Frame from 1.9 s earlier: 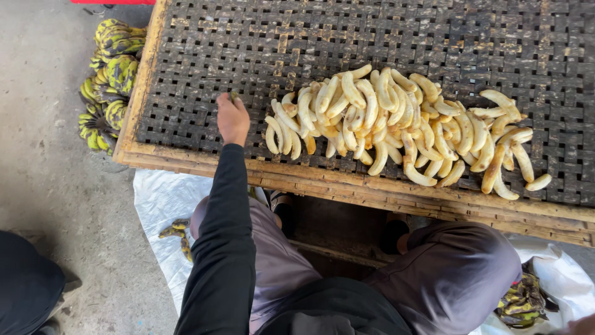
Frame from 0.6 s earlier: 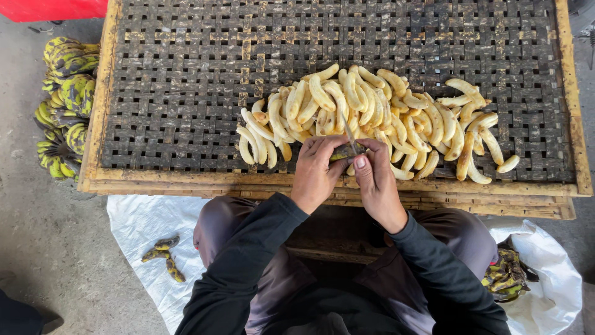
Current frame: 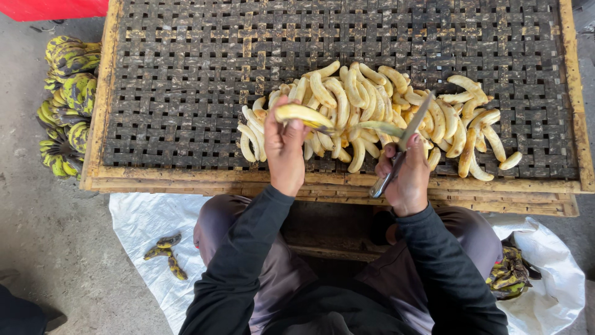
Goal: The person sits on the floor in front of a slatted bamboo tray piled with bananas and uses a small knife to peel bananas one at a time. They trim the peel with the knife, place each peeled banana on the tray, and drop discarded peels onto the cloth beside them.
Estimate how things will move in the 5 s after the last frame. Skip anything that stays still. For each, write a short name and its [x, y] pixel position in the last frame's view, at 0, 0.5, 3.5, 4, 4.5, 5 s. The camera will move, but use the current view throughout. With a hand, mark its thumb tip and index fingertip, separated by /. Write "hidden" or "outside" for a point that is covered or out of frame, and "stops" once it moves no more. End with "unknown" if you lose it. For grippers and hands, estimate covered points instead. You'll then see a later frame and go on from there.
small knife: [404, 141] [376, 140] hidden hidden hidden [335, 162]
small banana: [303, 114] [348, 145] [215, 160] stops
small banana: [176, 267] [176, 267] [177, 258] [190, 258] [154, 190] [316, 139]
left hand: [298, 122]/[290, 100] [338, 144]/[347, 138] [194, 251]/[177, 259] [189, 258]/[180, 262] [162, 196]/[154, 191] [318, 138]/[313, 130]
right hand: [418, 134]/[399, 139] [358, 148]/[363, 144] unknown

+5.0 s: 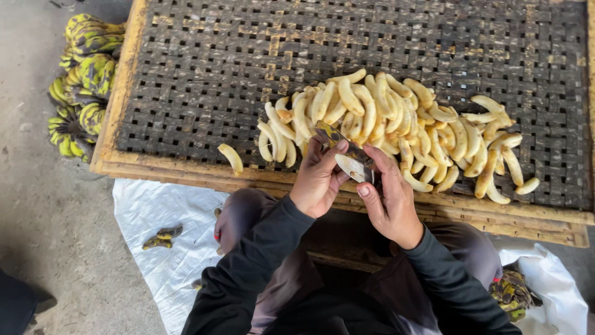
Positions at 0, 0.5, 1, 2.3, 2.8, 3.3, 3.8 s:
small knife: [357, 170] [368, 159] hidden [404, 169] [407, 167] hidden hidden
small banana: [338, 145] [342, 151] [359, 174] [362, 183] [371, 178] [346, 176] [347, 170]
left hand: [339, 145]/[334, 136] [352, 154]/[344, 141] [356, 171]/[366, 154] [351, 164]/[354, 156] [373, 178]/[374, 160] [342, 154]/[352, 148] [336, 147]/[345, 144]
right hand: [359, 182]/[371, 146] [370, 173]/[384, 150] [440, 159]/[438, 149] [381, 174]/[387, 166] [386, 168]/[386, 166] [585, 248]/[572, 247] outside

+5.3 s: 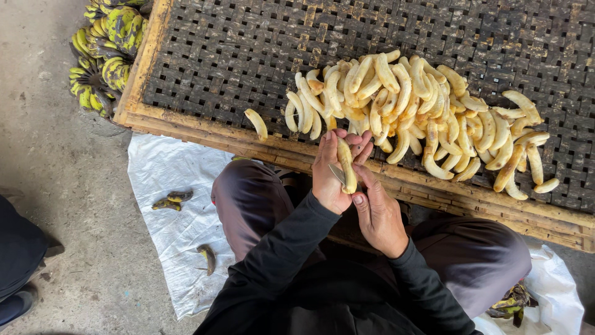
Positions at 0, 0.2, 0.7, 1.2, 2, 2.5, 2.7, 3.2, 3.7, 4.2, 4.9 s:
small knife: [341, 177] [341, 173] [342, 156] [375, 123] [372, 150] [349, 150] [347, 145] [358, 116] [360, 106] stops
small banana: [346, 166] [347, 169] [349, 181] [293, 151] [229, 111] stops
peeled banana: hidden hidden hidden hidden [267, 106] [335, 112] [344, 96] [359, 71] [375, 73] [372, 95] [357, 121]
left hand: [328, 135]/[341, 136] [331, 137]/[346, 141] [343, 148]/[353, 153] [291, 118]/[294, 122] [274, 110]/[262, 98] [315, 84]/[332, 82] [323, 75]/[338, 70] [338, 60]/[351, 55] [351, 63]/[365, 63] [354, 81]/[367, 84] [343, 107]/[361, 106]
right hand: [354, 192]/[359, 165] [355, 189]/[360, 162] [358, 175]/[362, 155] [385, 151]/[385, 122] [377, 167]/[383, 144] [356, 159]/[350, 132] [353, 150]/[351, 121] [366, 129]/[367, 102] [371, 121]/[377, 93] [372, 121]/[379, 96] [375, 129]/[366, 106]

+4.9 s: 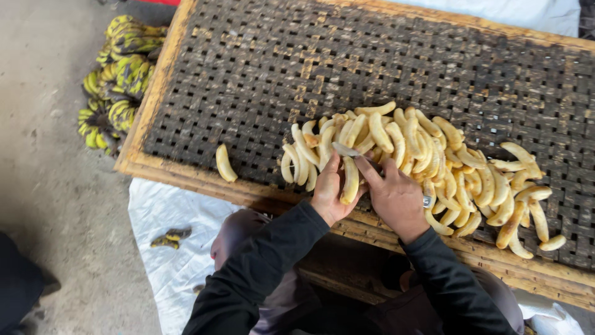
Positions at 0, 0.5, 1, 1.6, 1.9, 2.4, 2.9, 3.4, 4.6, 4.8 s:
small knife: [353, 154] [402, 144] [395, 147] [353, 187] [348, 187] [344, 187] [347, 172] [347, 169] [385, 156] [381, 159]
peeled banana: [351, 180] [291, 175] [241, 170] stops
peeled banana: hidden hidden hidden [346, 154] [342, 154] [343, 163] [358, 181] [356, 186] [246, 160] [246, 160]
left hand: [340, 154]/[357, 155] [255, 147]/[249, 140] [335, 137]/[322, 130] [332, 127]/[342, 126] [325, 132]/[337, 129] [320, 135]/[334, 137] [344, 146]/[356, 155] [354, 157]/[360, 162] [307, 138]/[294, 138] [310, 139]/[301, 136]
right hand: [372, 179]/[362, 158] [409, 168]/[414, 140] [401, 170]/[407, 143] [360, 198]/[353, 173] [356, 202]/[355, 174] [355, 201]/[356, 175] [364, 190]/[368, 168] [364, 189]/[371, 170] [391, 180]/[392, 153] [387, 182]/[390, 156]

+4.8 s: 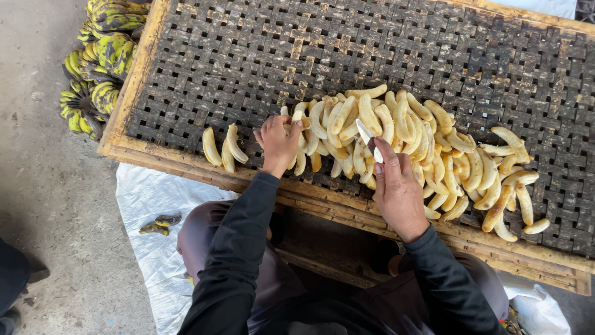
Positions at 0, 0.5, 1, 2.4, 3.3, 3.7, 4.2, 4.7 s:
small knife: [371, 143] [334, 178] [325, 183] [327, 174] [332, 152] [369, 139] [359, 147] [323, 186]
peeled banana: [296, 119] [314, 146] [314, 145] [328, 161] [334, 183] [230, 132] [219, 144] [219, 144]
peeled banana: [282, 144] [282, 144] [282, 144] [282, 144] [282, 144] [282, 144] [284, 139] [299, 154]
left hand: [300, 123]/[291, 121] [295, 118]/[307, 111] [294, 127]/[303, 120] [310, 135]/[324, 133] [328, 150]/[343, 153] [249, 123]/[240, 117] [292, 139]/[280, 136] [281, 132]/[292, 119]
right hand: [377, 167]/[380, 140] [341, 191]/[333, 166] [335, 198]/[333, 170] [343, 190]/[340, 169] [352, 179]/[343, 157] [382, 172]/[371, 142] [369, 174]/[365, 146] [332, 202]/[325, 174]

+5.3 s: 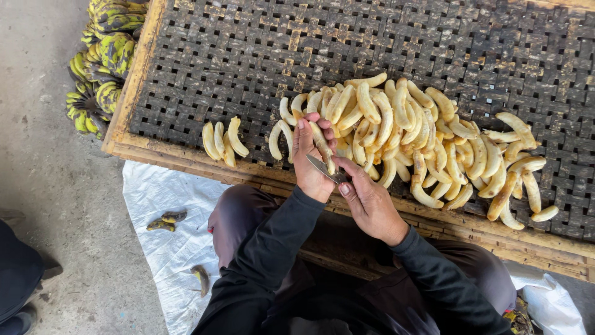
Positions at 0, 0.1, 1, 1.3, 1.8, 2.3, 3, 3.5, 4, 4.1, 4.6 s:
small knife: [327, 171] [329, 168] [336, 149] [329, 146] [356, 132] [359, 138] [344, 163] [329, 177] [326, 171] [326, 170] [334, 160]
peeled banana: [322, 146] [327, 149] [346, 165] [336, 166] [284, 147] [272, 140] [255, 130] stops
peeled banana: [288, 140] [288, 140] [288, 140] [288, 140] [288, 140] [288, 140] [326, 143] [320, 144] [330, 152] [332, 154] [345, 167]
left hand: [300, 124]/[314, 118] [306, 123]/[320, 118] [339, 138]/[347, 138] [330, 141]/[337, 141] [274, 111]/[282, 117] [287, 120]/[272, 123] [309, 118]/[325, 108] [295, 123]/[310, 114] [310, 126]/[323, 121] [314, 127]/[327, 124] [329, 135]/[345, 137]
right hand: [341, 185]/[338, 159] [343, 183]/[341, 158] [353, 167]/[357, 146] [346, 168]/[346, 147] [371, 160]/[365, 132] [368, 163]/[365, 135] [351, 180]/[343, 156] [340, 194]/[338, 164] [344, 186]/[341, 160] [345, 185]/[343, 160] [354, 180]/[357, 158]

